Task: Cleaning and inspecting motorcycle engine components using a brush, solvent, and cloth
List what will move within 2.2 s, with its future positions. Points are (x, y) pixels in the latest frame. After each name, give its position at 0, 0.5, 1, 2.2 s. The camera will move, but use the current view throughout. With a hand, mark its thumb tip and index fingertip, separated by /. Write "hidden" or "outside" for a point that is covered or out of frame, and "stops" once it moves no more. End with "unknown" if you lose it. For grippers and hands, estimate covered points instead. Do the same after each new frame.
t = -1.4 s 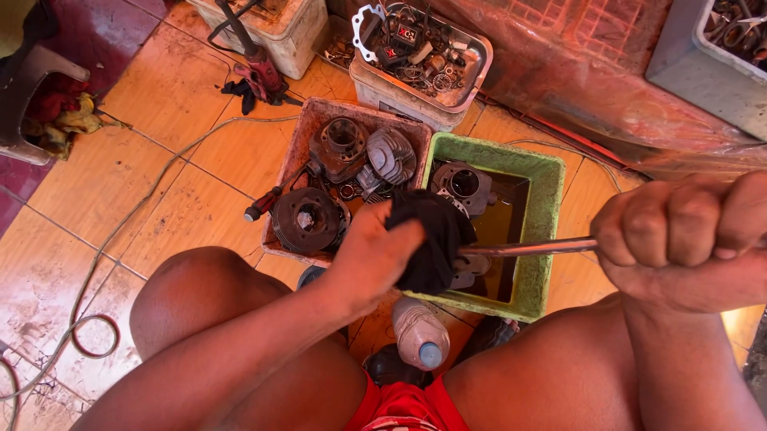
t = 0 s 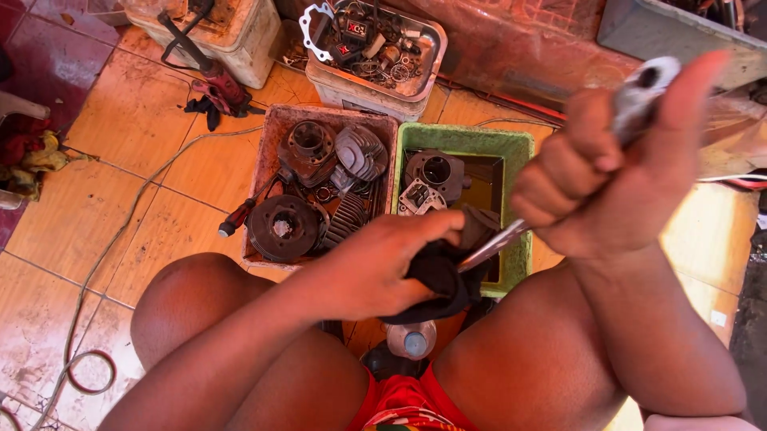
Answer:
chrome kick-start lever: (518, 227) (492, 215) (532, 231) (517, 206)
black cloth: (441, 275) (450, 274) (411, 284) (392, 212)
left hand: (442, 291)/(473, 239) (426, 282)/(452, 250) (387, 277)/(417, 268) (357, 205)/(329, 192)
right hand: (710, 81)/(606, 166) (571, 105)/(528, 189) (707, 77)/(635, 159) (684, 127)/(594, 156)

